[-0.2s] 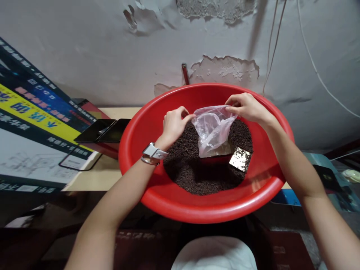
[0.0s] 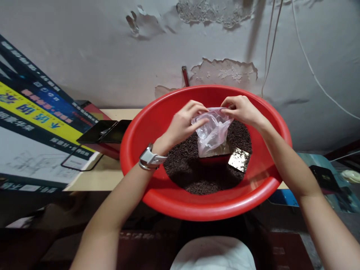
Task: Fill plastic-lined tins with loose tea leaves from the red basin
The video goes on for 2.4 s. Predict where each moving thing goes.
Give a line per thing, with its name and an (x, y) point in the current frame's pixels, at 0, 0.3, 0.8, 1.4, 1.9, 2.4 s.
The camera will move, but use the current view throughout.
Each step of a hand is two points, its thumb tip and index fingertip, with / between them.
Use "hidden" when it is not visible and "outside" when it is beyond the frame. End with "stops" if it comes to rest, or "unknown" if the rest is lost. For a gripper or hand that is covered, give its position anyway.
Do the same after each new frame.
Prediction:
clear plastic liner bag: (213, 130) (214, 134) (214, 132) (215, 142) (215, 145) (215, 145)
left hand: (203, 117)/(207, 113) (209, 132)/(214, 128) (200, 125)/(200, 128) (197, 144)/(203, 134) (206, 158)/(209, 136) (204, 158)/(209, 137)
right hand: (223, 111)/(221, 112) (224, 120)/(214, 110) (230, 123)/(217, 118) (232, 152)/(229, 140) (230, 155)/(224, 138) (231, 157)/(223, 138)

